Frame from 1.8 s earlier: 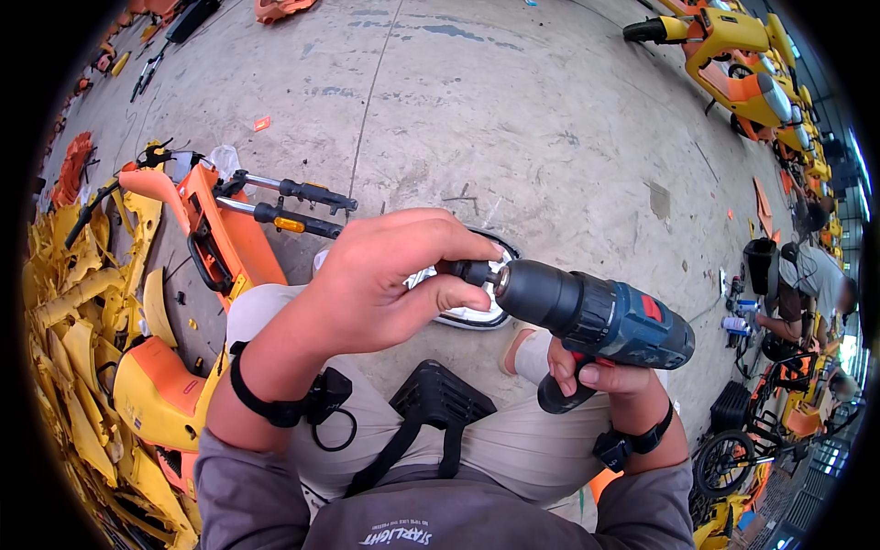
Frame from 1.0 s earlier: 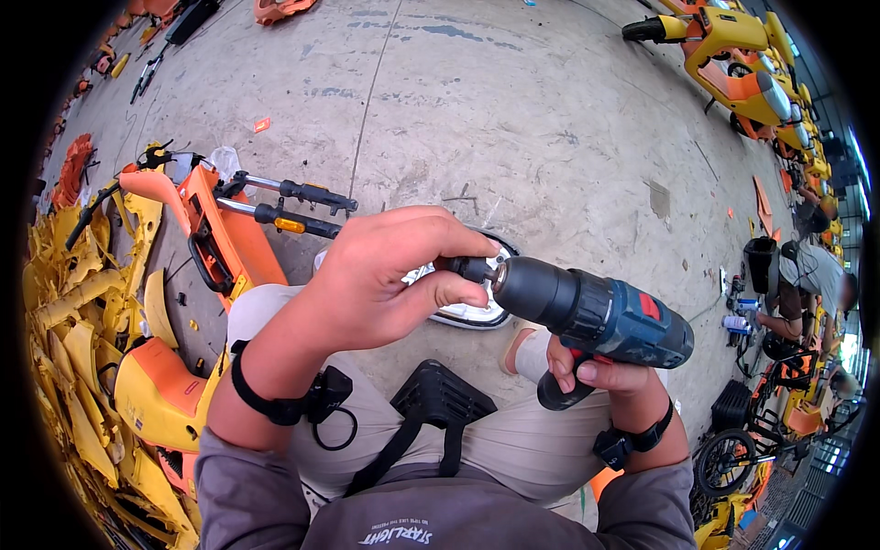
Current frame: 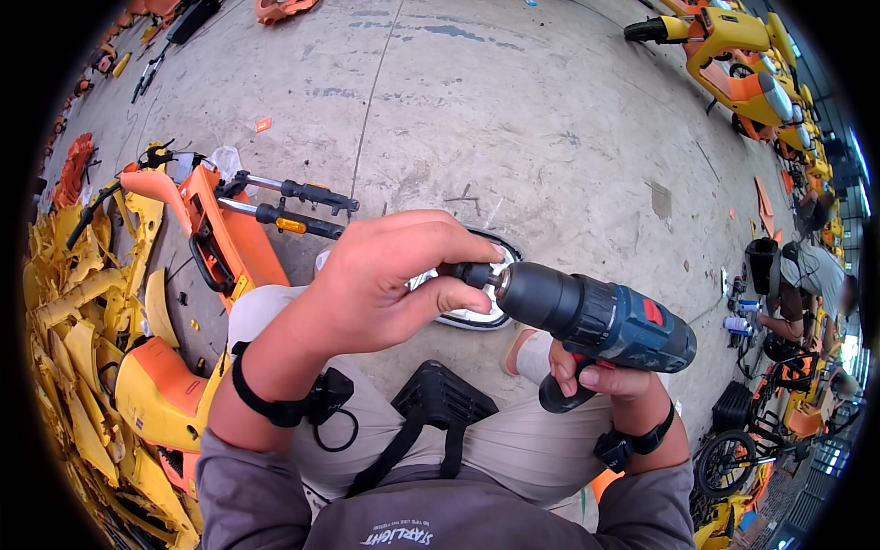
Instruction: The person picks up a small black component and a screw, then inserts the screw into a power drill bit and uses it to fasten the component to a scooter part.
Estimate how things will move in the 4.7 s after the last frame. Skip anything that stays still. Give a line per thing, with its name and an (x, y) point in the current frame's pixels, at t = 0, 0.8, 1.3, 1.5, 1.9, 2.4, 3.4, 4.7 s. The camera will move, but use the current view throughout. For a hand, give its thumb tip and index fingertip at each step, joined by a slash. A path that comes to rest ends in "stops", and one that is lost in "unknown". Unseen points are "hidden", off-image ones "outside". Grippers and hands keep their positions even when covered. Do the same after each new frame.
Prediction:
small black cylindrical component: (472, 274) (467, 270) (465, 267) (461, 265) (461, 264) (462, 263) (460, 260) (457, 252)
right hand: (586, 378)/(565, 352) (585, 378)/(559, 346) (584, 378)/(559, 347) (581, 379)/(558, 345) (582, 379)/(557, 345) (585, 378)/(560, 345) (585, 379)/(559, 343) (588, 377)/(556, 331)

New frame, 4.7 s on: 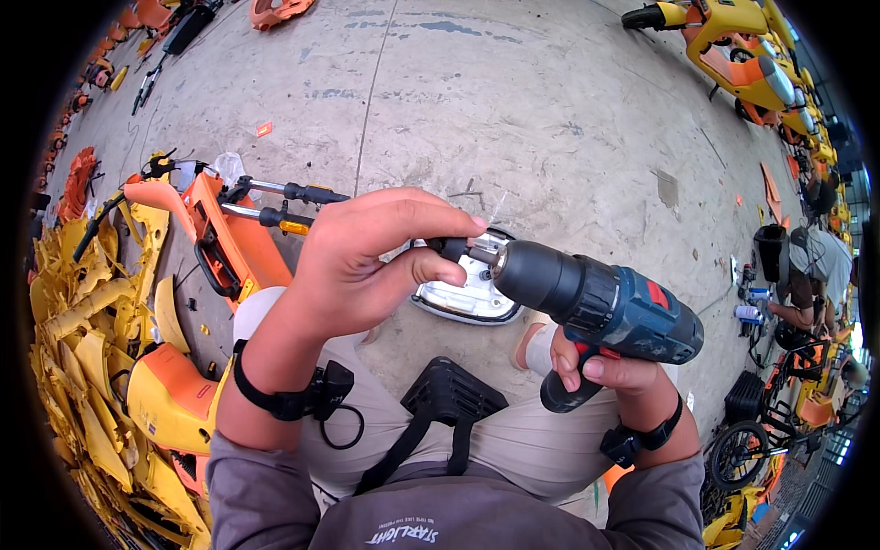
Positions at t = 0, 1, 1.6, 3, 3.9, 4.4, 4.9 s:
small black cylindrical component: (450, 247) (446, 241) (442, 236) (463, 224) (452, 241) stops
left hand: (465, 288)/(474, 224) (462, 279)/(468, 218) (459, 270)/(466, 218) (454, 246)/(477, 201) (467, 269)/(477, 223) (468, 270)/(481, 224) (470, 277)/(479, 224)
right hand: (591, 372)/(557, 325) (592, 372)/(564, 337) (594, 370)/(568, 348) (598, 363)/(575, 330) (583, 368)/(568, 352) (581, 365)/(559, 346) (581, 365)/(560, 345)

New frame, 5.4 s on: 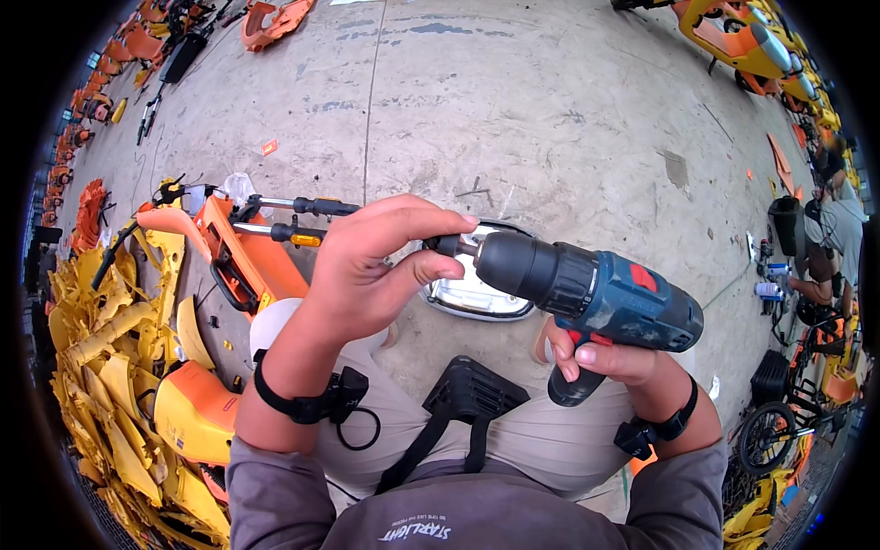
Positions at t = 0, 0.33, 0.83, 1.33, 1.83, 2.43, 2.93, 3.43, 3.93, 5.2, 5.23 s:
left hand: (464, 279)/(465, 225) (467, 284)/(468, 230) (469, 289)/(470, 231) (469, 290)/(470, 232) (469, 291)/(469, 233) (475, 295)/(470, 235) (471, 298)/(470, 236) (473, 301)/(469, 237) (474, 302)/(469, 238) (466, 293)/(466, 231) (465, 292)/(465, 231)

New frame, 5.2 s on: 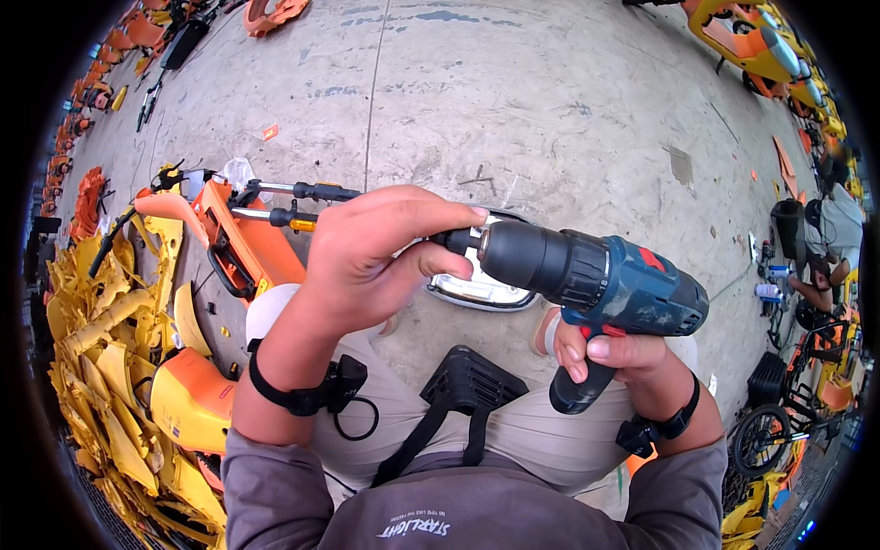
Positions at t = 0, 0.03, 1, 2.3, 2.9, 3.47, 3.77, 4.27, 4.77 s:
small black cylindrical component: (455, 239) (456, 239) (447, 233) (445, 229) (445, 225) stops
left hand: (473, 282)/(474, 217) (472, 281)/(473, 216) (464, 271)/(468, 208) (462, 260)/(468, 203) (459, 250)/(468, 202) stops
right hand: (597, 351)/(566, 330) (597, 351)/(566, 330) (597, 346)/(577, 348) (596, 349)/(565, 332) unknown

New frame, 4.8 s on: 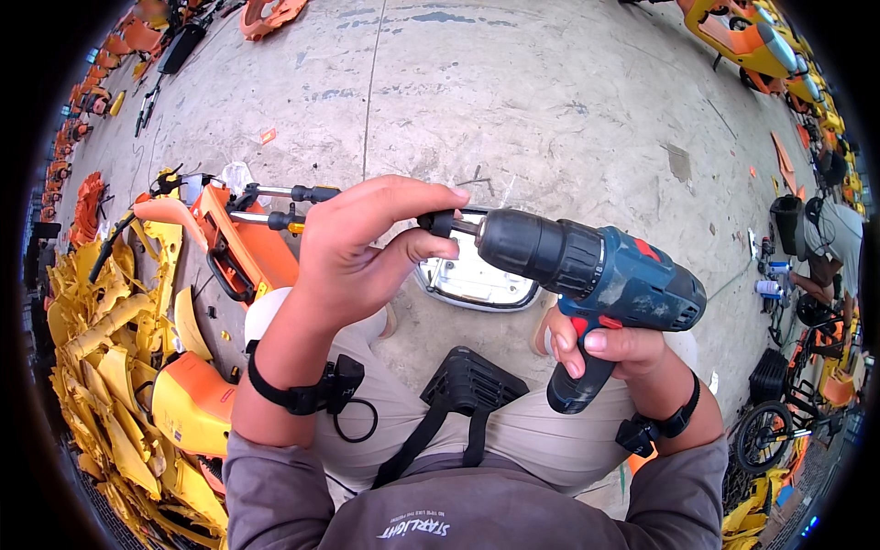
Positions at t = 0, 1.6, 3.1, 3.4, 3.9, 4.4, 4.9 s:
right hand: (591, 343)/(563, 336) (593, 340)/(559, 322) (596, 342)/(563, 318) (597, 341)/(563, 319) (597, 341)/(567, 326) (595, 345)/(561, 319) (598, 341)/(560, 312)

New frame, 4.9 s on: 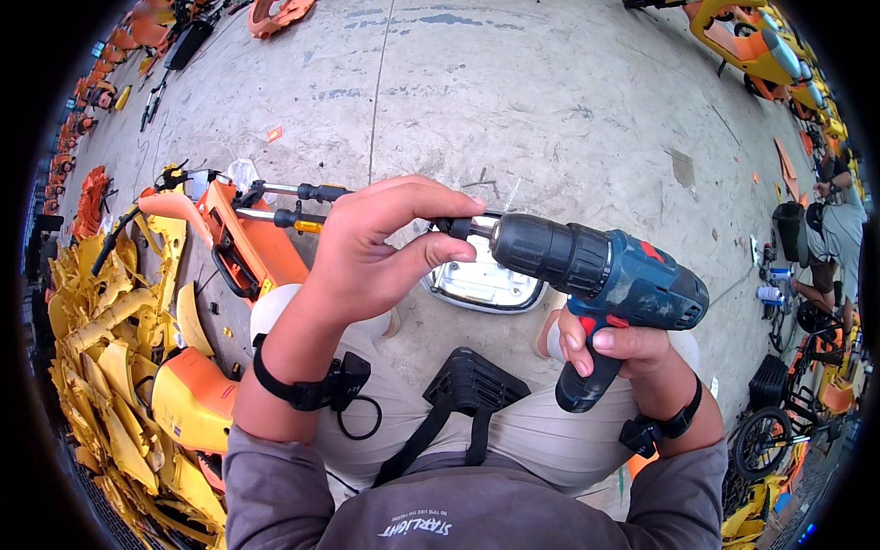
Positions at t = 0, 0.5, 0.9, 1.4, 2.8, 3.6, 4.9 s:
small black cylindrical component: (457, 227) (459, 233) (462, 235) (466, 237) (467, 243) (465, 239) (456, 231)
left hand: (469, 258)/(471, 212) (471, 267)/(474, 217) (474, 266)/(477, 217) (478, 270)/(481, 217) (484, 277)/(483, 226) (481, 273)/(481, 222) (470, 260)/(473, 212)

